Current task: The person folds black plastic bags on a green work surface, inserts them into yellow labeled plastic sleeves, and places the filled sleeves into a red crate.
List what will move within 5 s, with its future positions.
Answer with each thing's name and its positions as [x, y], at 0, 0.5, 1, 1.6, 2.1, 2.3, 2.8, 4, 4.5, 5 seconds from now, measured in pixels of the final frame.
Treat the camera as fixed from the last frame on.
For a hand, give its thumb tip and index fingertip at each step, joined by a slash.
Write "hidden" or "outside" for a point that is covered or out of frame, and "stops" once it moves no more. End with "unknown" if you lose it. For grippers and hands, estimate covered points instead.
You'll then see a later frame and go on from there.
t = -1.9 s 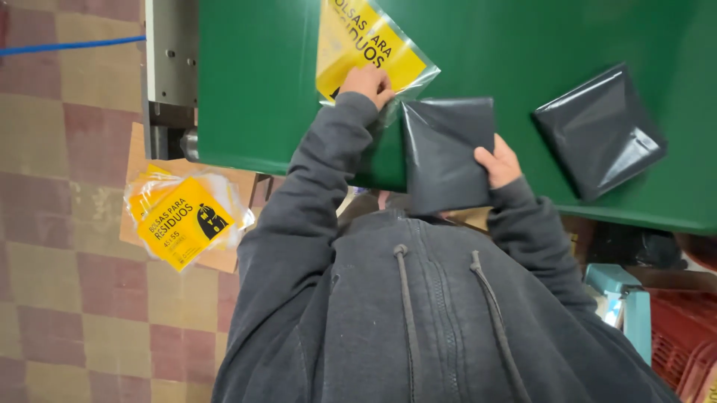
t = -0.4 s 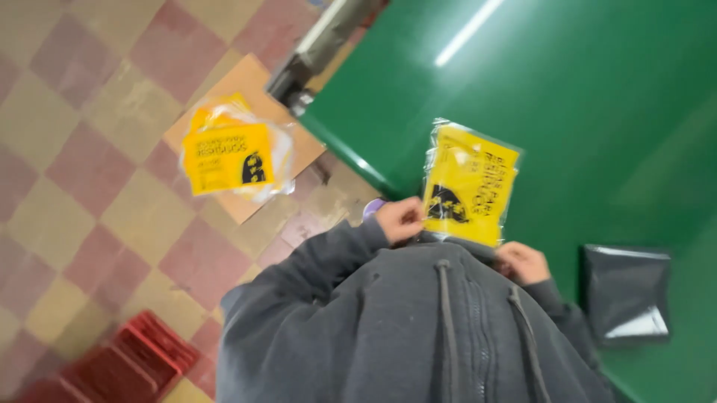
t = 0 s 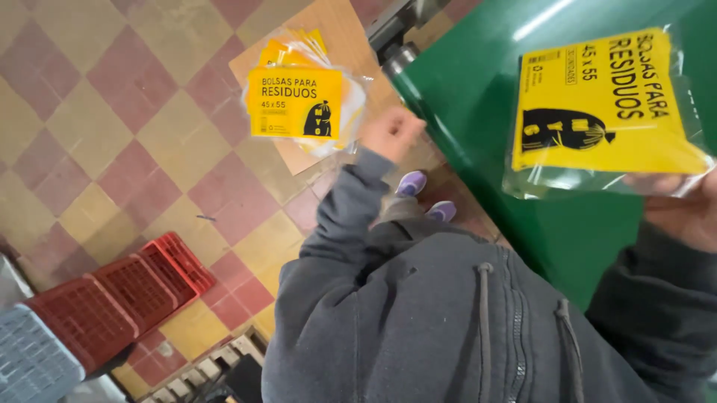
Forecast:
yellow labeled plastic sleeve: [603, 112] [588, 139] [588, 139] [588, 139] [588, 139] [588, 139] [588, 139] [588, 139] [590, 134] [591, 128]
yellow labeled plastic sleeve: [297, 103] [301, 97] [318, 39] outside outside outside outside outside [616, 130] [606, 128]
black plastic bag bundle: [710, 325] [707, 319] [703, 313] [686, 389] outside [707, 332] [699, 311] outside hidden hidden
left hand: [413, 120]/[408, 118] [339, 98]/[334, 99] [341, 47]/[345, 50] [661, 272]/[671, 260] [704, 285]/outside [678, 293]/[715, 281] [649, 235]/[646, 220] [703, 128]/[701, 118] [588, 160]/[587, 143] [614, 186]/[650, 119]

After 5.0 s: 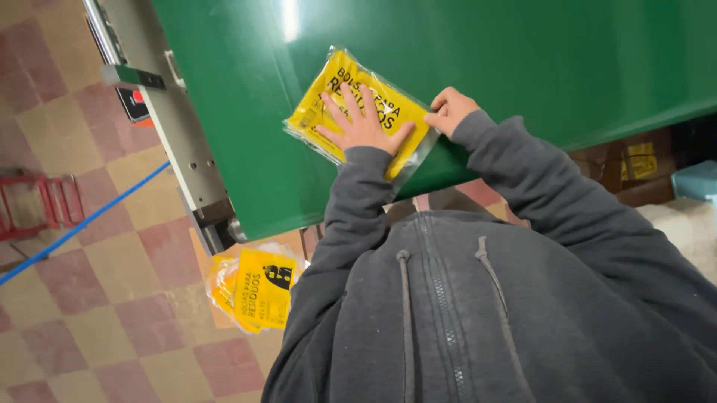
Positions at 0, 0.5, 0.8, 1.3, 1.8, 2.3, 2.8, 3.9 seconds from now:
yellow labeled plastic sleeve: [358, 121] [432, 144] outside [678, 336] [684, 331] [696, 327] [702, 329] outside
yellow labeled plastic sleeve: [361, 114] [427, 129] outside [681, 326] [658, 259] [672, 262] [673, 255] outside
teal heat sealer: [697, 181] [697, 181] [697, 181] [697, 181] [697, 181] [697, 181] [697, 181] outside
left hand: [412, 125]/[362, 85] [462, 171]/[433, 111] [622, 260]/[654, 247] [701, 320]/[702, 309] [703, 232]/[694, 228] outside outside/[714, 206] outside
right hand: [431, 116]/[439, 111] [483, 163]/[486, 156] [698, 358]/outside outside outside outside outside outside

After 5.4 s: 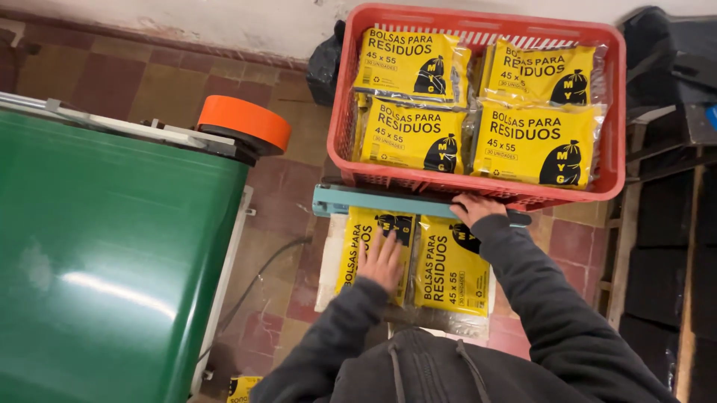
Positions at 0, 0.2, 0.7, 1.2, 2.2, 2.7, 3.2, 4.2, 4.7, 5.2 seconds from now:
yellow labeled plastic sleeve: [453, 264] [453, 264] [453, 264] [451, 264] [455, 267] [478, 296] [401, 277] hidden hidden hidden
yellow labeled plastic sleeve: [375, 255] [376, 255] [376, 254] [374, 254] [385, 256] [378, 266] [387, 242] hidden hidden hidden
left hand: [401, 270]/[396, 247] [405, 266]/[399, 234] [405, 265]/[398, 232] [466, 290]/[464, 250] [374, 243]/[357, 236] [366, 270]/[360, 249] [375, 270]/[368, 241] [266, 357]/[265, 361] outside outside
right hand: [451, 208]/[457, 200] [451, 209]/[456, 200] [450, 207]/[455, 199] [450, 206]/[454, 197] [476, 256]/[489, 252] [496, 301]/[496, 284] [417, 288]/[425, 262] [477, 131]/[476, 142] [178, 337]/[176, 331] [162, 325]/[160, 308]

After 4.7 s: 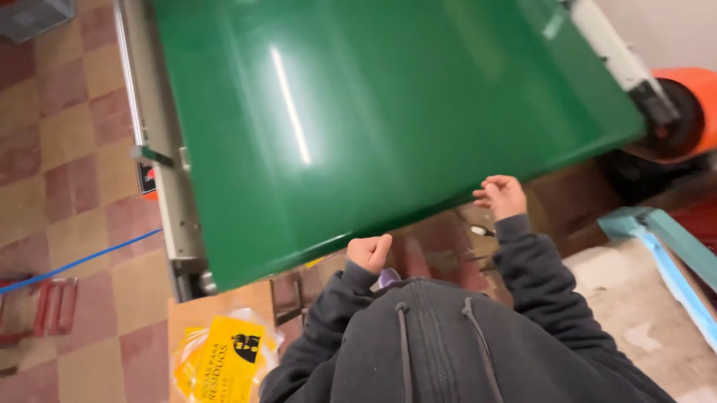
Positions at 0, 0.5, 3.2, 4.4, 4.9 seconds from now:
black plastic bag bundle: hidden hidden [459, 85] [479, 103] [493, 125]
left hand: [390, 238]/[382, 257] [367, 235]/[359, 240] [412, 97]/[400, 104] [450, 154]/[443, 131] [461, 133]/[456, 133]
right hand: [492, 185]/[492, 180] [483, 165]/[496, 155] [482, 21]/[485, 20] [495, 121]/[507, 91] [513, 145]/[513, 142]

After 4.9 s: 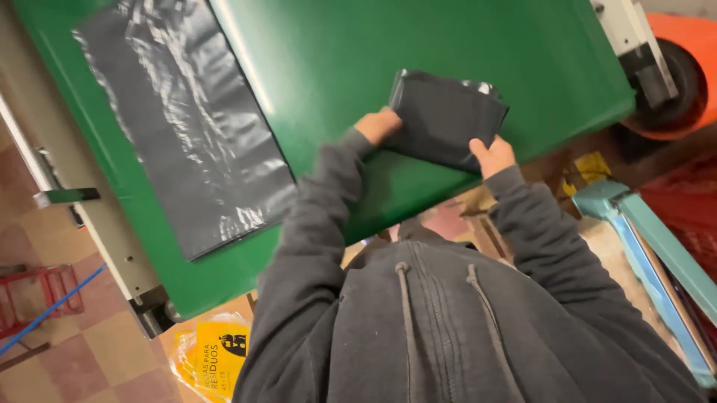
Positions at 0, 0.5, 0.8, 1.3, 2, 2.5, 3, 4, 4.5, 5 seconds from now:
black plastic bag bundle: [446, 121] [425, 122] stops
black plastic bag bundle: [185, 123] [200, 130] [209, 118] [270, 134] [288, 135] [292, 163] [287, 160] [322, 179] [327, 139] [330, 152]
yellow labeled plastic sleeve: [222, 358] [222, 358] [222, 358] [222, 358] [222, 358] [222, 358] [222, 358] [222, 358] [209, 366] [224, 374]
left hand: [409, 137]/[405, 133] [304, 194]/[265, 174] [276, 229]/[242, 209] [199, 229]/[195, 221] [187, 165]/[184, 167] [193, 173]/[193, 176] [233, 242]/[221, 226] [231, 226]/[215, 223] [216, 338]/[212, 348] [217, 347]/[223, 347]
right hand: [469, 146]/[469, 138] [358, 184]/[364, 168] [266, 188]/[273, 204] [343, 145]/[362, 172] [259, 54]/[272, 35] [288, 174]/[272, 175] [253, 238]/[226, 212] [275, 190]/[264, 168] [294, 170]/[299, 157] [297, 189]/[290, 177]

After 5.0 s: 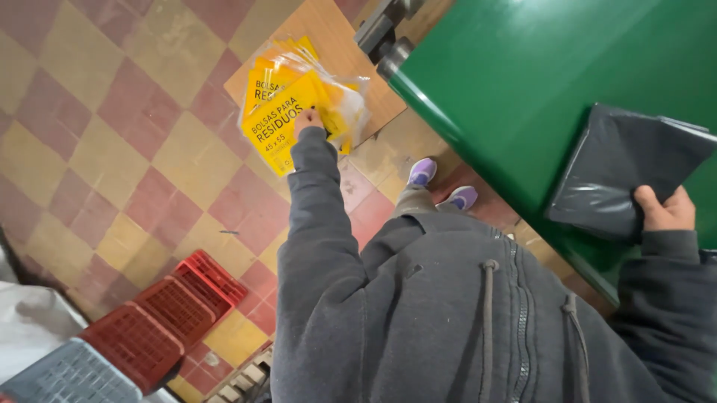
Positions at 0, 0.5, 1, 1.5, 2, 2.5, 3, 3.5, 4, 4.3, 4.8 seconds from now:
black plastic bag bundle: outside outside outside outside outside outside outside outside outside [704, 280] [709, 280]
black plastic bag bundle: [627, 174] [631, 178] [646, 245] [623, 221] [562, 208] [569, 187] [570, 244] hidden hidden hidden hidden
yellow labeled plastic sleeve: [286, 123] [290, 131] [649, 75] [622, 79] [614, 101] [633, 88] [596, 172] [662, 119] [602, 148] [602, 148] hidden
yellow labeled plastic sleeve: hidden [305, 100] [305, 100] [305, 100] [305, 100] [305, 100] [305, 100] [325, 100] [297, 103] [290, 104] [602, 99]
left hand: [320, 107]/[318, 111] [294, 116]/[290, 119] [622, 129]/[627, 122] [606, 137]/[601, 130] [604, 156]/[617, 139] [542, 127]/[533, 119] [523, 222]/[520, 214] [381, 100]/[377, 106] [360, 79]/[344, 83] [340, 78]/[333, 83] [713, 230]/outside
right hand: [641, 189]/[650, 172] [643, 193]/[649, 178] [672, 264]/[680, 241] [641, 239]/[651, 220] [581, 203]/[598, 183] [640, 150]/[635, 153] [609, 245]/[611, 250] [667, 175]/[676, 182] outside [716, 304]/outside outside

